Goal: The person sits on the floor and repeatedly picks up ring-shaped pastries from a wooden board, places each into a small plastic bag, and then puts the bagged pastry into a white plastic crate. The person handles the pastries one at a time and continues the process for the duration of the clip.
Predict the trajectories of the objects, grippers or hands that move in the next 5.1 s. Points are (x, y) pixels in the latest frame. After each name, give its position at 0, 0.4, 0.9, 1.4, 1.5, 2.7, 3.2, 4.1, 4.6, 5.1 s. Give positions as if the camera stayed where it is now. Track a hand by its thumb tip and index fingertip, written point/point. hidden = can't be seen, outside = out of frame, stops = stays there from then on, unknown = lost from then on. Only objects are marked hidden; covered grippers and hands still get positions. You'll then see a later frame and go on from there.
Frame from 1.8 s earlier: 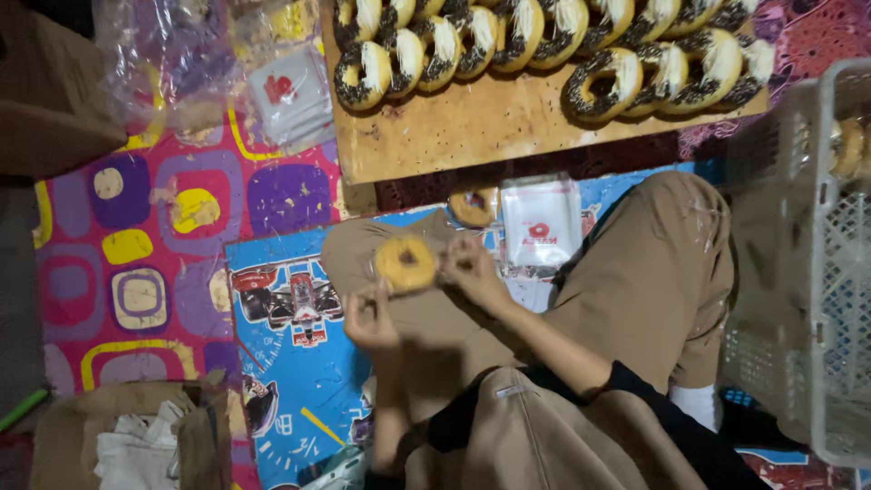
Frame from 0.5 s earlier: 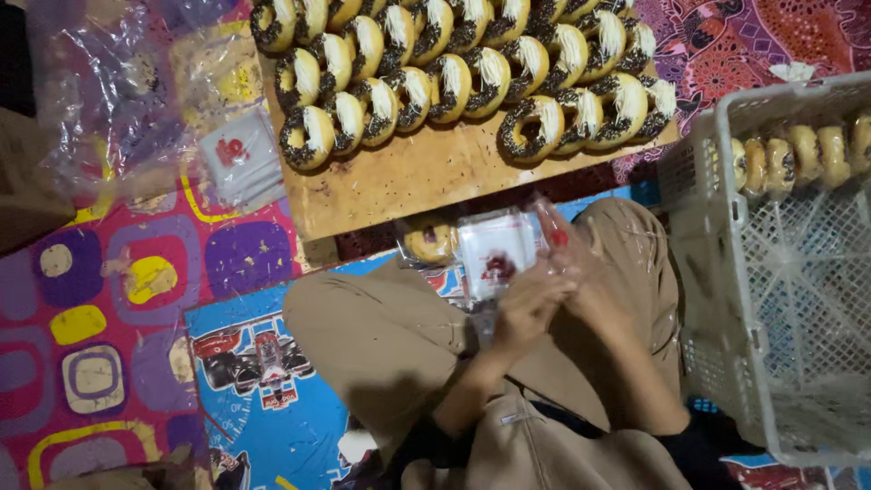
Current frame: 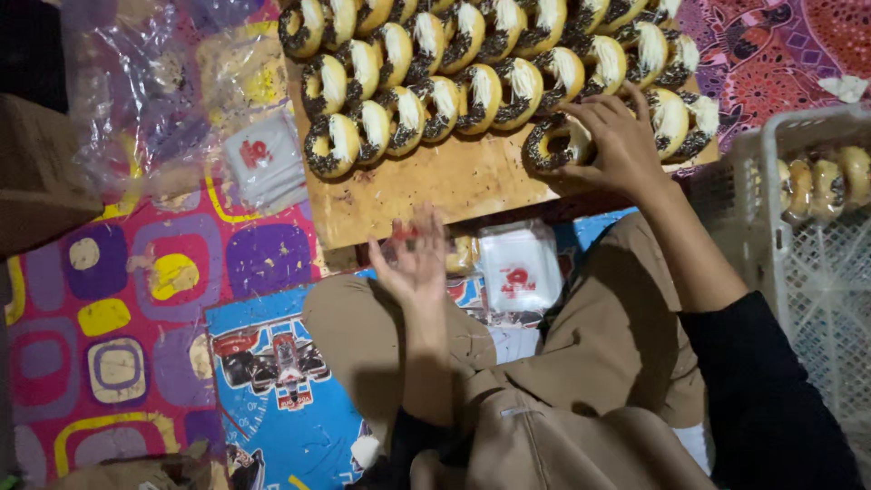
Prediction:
ring pastry with sprinkles and cream: (558, 144) (472, 268) (453, 307) (488, 342) (484, 349) (440, 257) stops
ring pastry with sprinkles and cream: (603, 144) (603, 144) (603, 144) (603, 144) (603, 144) (603, 144) (603, 144) (535, 222) (426, 281) (502, 455)
small clear bag with red logo: (408, 242) (441, 263) (453, 319) (487, 371) (481, 373) (440, 257) stops
small clear bag with red logo: (519, 268) (519, 268) (519, 268) (519, 268) (519, 268) (507, 275) (542, 280) (418, 239) (418, 255) (501, 405)
left hand: (371, 241)/(395, 225) (395, 258)/(414, 219) (439, 288)/(440, 266) (481, 386)/(480, 380) (477, 394)/(476, 386) (409, 263)/(406, 273) (556, 282)/(549, 262) (371, 235)/(404, 214) (433, 262)/(409, 229) (486, 353)/(481, 336)
right hand: (564, 169)/(566, 102) (465, 297)/(502, 226) (489, 322)/(465, 284) (507, 376)/(497, 358) (504, 389)/(495, 370) (518, 263)/(516, 242) (569, 304)/(559, 285) (548, 253)/(571, 192) (470, 291)/(466, 253) (537, 347)/(524, 326)

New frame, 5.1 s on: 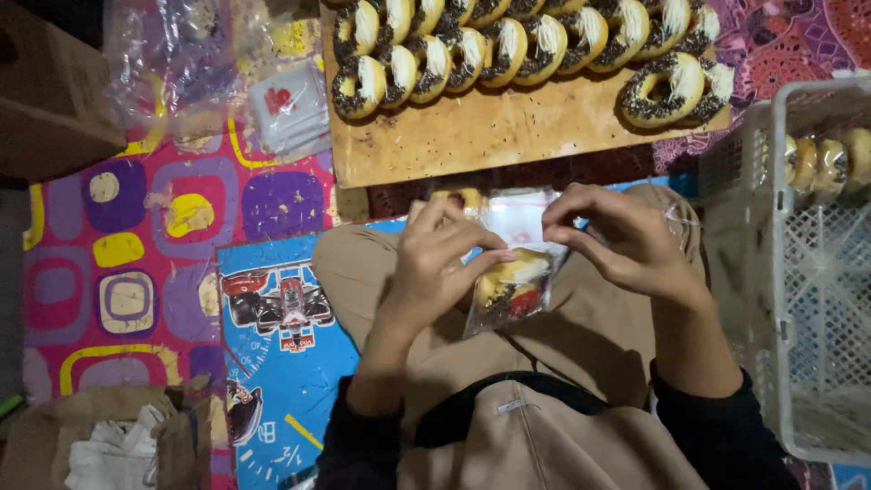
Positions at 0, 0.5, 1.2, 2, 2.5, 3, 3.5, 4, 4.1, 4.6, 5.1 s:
bagged ring pastry: hidden hidden hidden hidden (419, 352) (662, 271) hidden hidden hidden hidden hidden
bagged ring pastry: hidden hidden hidden hidden (406, 337) (669, 239) hidden hidden hidden hidden hidden
ring pastry with sprinkles and cream: (459, 200) (459, 200) (459, 200) (424, 267) (398, 315) (674, 214) hidden hidden hidden hidden hidden
ring pastry with sprinkles and cream: (512, 282) (485, 252) (381, 270) (459, 214) (389, 296) (716, 177) hidden hidden hidden hidden hidden
small clear bag with red logo: (509, 289) (484, 261) (382, 272) (459, 216) hidden hidden hidden hidden hidden hidden hidden
small clear bag with red logo: (526, 229) (526, 229) (526, 229) (526, 229) (526, 229) (526, 229) (526, 229) (527, 231) (525, 231) (608, 172) (481, 169)
left hand: (497, 257)/(494, 242) (453, 286)/(459, 266) (359, 293)/(358, 292) (441, 199)/(443, 195) (376, 316)/(371, 291) (534, 315)/(527, 215) (437, 266)/(463, 232) (518, 262)/(491, 238) (520, 259)/(493, 237) (607, 222)/(617, 197) (458, 157)/(466, 150)
right hand: (544, 240)/(535, 223) (538, 261)/(528, 242) (425, 275)/(429, 280) (457, 219)/(483, 202) (420, 337)/(403, 274) (662, 296)/(697, 219) (747, 220)/(790, 201) (535, 217)/(531, 208) (524, 221)/(525, 216) (602, 218)/(598, 184) (645, 153)/(665, 61)

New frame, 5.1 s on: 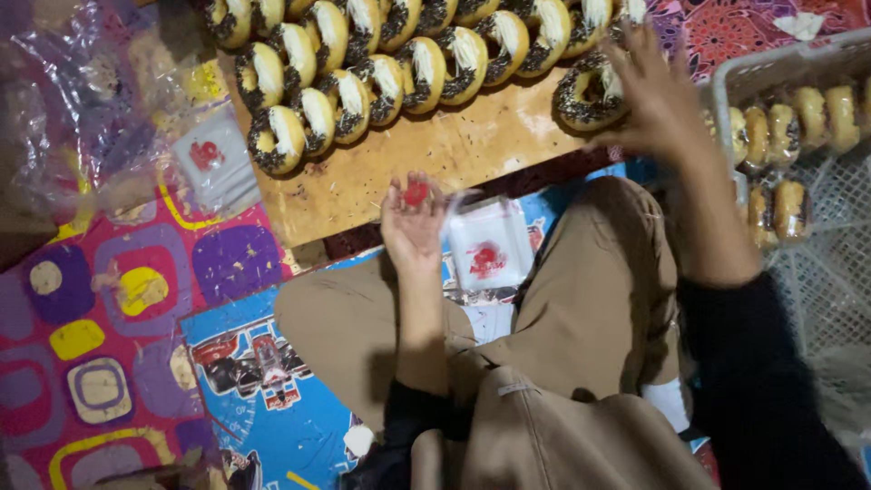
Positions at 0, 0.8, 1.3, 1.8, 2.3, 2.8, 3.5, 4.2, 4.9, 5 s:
ring pastry with sprinkles and cream: (593, 94) (434, 252) (465, 268) (464, 362) (350, 427) (354, 290) (424, 236) (415, 237) stops
ring pastry with sprinkles and cream: (637, 88) (637, 88) (637, 88) (637, 88) (637, 88) (637, 88) (637, 88) (637, 88) (574, 122) (520, 189)
small clear bag with red logo: (419, 201) (419, 241) (456, 286) (462, 370) (355, 431) (354, 290) (424, 236) (415, 237) stops
small clear bag with red logo: (489, 246) (489, 246) (489, 246) (489, 246) (489, 246) (489, 246) (493, 247) (549, 209) (399, 216) (407, 218)
left hand: (392, 193)/(401, 182) (416, 249)/(436, 199) (423, 288)/(425, 265) (461, 402)/(450, 395) (330, 419)/(332, 419) (320, 306)/(312, 310) (417, 239)/(409, 235) (568, 275)/(563, 242) (355, 212)/(381, 196) (365, 212)/(391, 192)
right hand: (585, 158)/(587, 61) (455, 281)/(493, 202) (476, 312)/(450, 251) (492, 377)/(473, 358) (548, 242)/(543, 210) (385, 264)/(402, 270) (492, 252)/(493, 252) (543, 243)/(535, 193) (567, 172)/(607, 53) (525, 229)/(582, 96)

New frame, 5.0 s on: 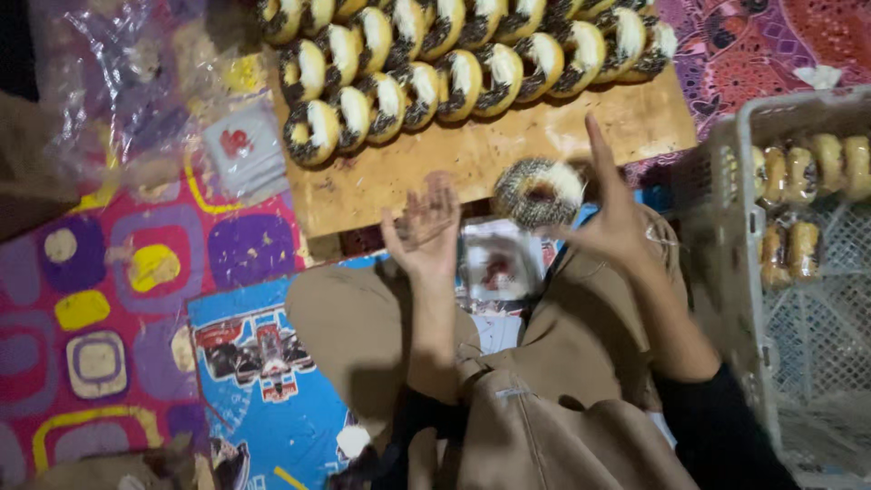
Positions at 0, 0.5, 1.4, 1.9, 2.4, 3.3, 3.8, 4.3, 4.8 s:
ring pastry with sprinkles and cream: (538, 193) (439, 271) (484, 278) (479, 335) (405, 373) (371, 347) (400, 291) (419, 246) (419, 250)
small clear bag with red logo: (425, 218) (413, 258) (477, 275) (480, 324) (413, 360) (375, 351) (402, 291) (422, 246) (422, 247)
small clear bag with red logo: (499, 261) (499, 261) (499, 261) (499, 261) (499, 261) (499, 261) (499, 261) (485, 263) (393, 258)
left hand: (384, 211)/(410, 194) (404, 268)/(419, 200) (451, 287)/(442, 248) (461, 365)/(455, 350) (418, 410)/(417, 390) (317, 317)/(317, 321) (381, 309)/(377, 308) (444, 261)/(427, 236) (415, 288)/(398, 243)
right hand: (539, 234)/(601, 112) (454, 305)/(528, 211) (492, 307)/(493, 248) (498, 340)/(474, 310) (446, 390)/(432, 378) (417, 321)/(409, 294) (474, 286)/(483, 273) (510, 259)/(508, 258) (448, 288)/(446, 226)

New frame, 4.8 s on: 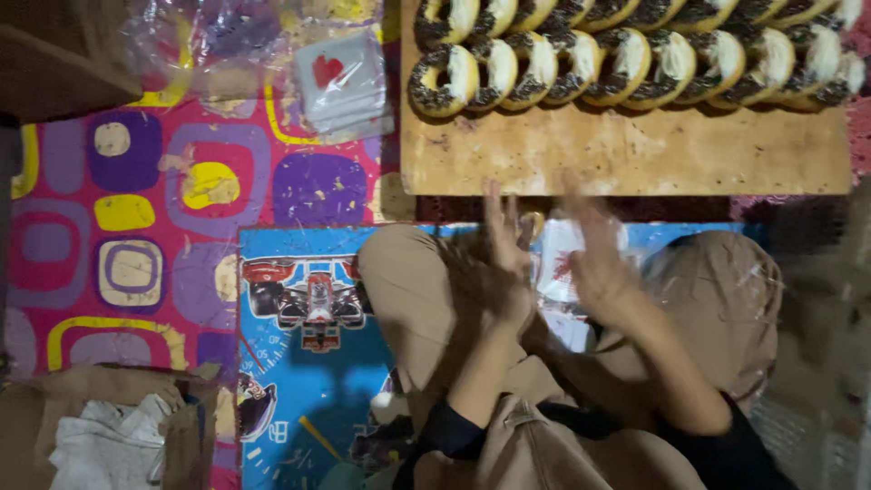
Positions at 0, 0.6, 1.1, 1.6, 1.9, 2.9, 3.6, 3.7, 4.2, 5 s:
ring pastry with sprinkles and cream: (444, 80) (430, 136) (461, 237) (620, 360) (645, 313) (465, 258) (507, 228) stops
ring pastry with sprinkles and cream: (493, 75) (493, 75) (493, 75) (493, 75) (493, 75) (493, 75) (493, 75) (493, 75) (463, 89) (464, 240)
small clear bag with red logo: (551, 231) (320, 219) (447, 245) (696, 452) (713, 380) (468, 258) (507, 228) stops
small clear bag with red logo: hidden (544, 260) hidden hidden hidden (564, 260) (649, 252) (659, 241) (338, 226) (442, 218)
left hand: (530, 266)/(518, 214) (293, 239)/(323, 197) (441, 234)/(443, 191) (598, 328)/(587, 313) (626, 369)/(631, 359) (440, 268)/(433, 275) (655, 303)/(669, 275) (658, 311)/(654, 266) (306, 221)/(328, 200) (453, 242)/(455, 203)
right hand: (548, 273)/(564, 208) (424, 168)/(446, 76) (510, 267)/(514, 202) (667, 332)/(667, 280) (630, 356)/(636, 342) (553, 265)/(555, 250) (647, 297)/(647, 261) (648, 273)/(656, 231) (470, 120)/(467, 39) (505, 281)/(535, 196)

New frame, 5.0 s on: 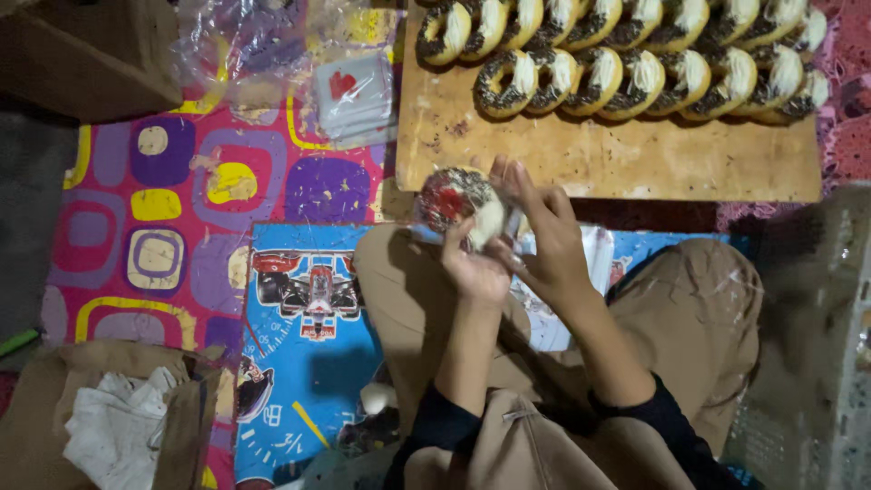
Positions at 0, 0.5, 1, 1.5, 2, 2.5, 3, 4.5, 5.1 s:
ring pastry with sprinkles and cream: (511, 224) (511, 224) (511, 224) (511, 224) (511, 224) (493, 248) (470, 280) hidden hidden
ring pastry with sprinkles and cream: (461, 207) (548, 300) (641, 321) (495, 319) (447, 299) (511, 231) (472, 255) hidden hidden
small clear bag with red logo: (449, 204) (540, 295) (614, 317) (483, 321) (445, 300) (510, 233) (467, 257) hidden hidden
left hand: (455, 220)/(460, 186) (532, 270)/(536, 245) (589, 388)/(604, 359) (463, 263)/(457, 262) (417, 311)/(413, 321) (498, 213)/(489, 214) (491, 286)/(489, 261) (571, 308)/(557, 271) (575, 265)/(552, 248)
right hand: (497, 249)/(522, 164) (573, 315)/(555, 257) (620, 364)/(615, 341) (617, 281)/(610, 225) (471, 303)/(482, 310) (519, 220)/(535, 212) (479, 329)/(496, 260) (836, 286)/(847, 272) (588, 280)/(584, 276)

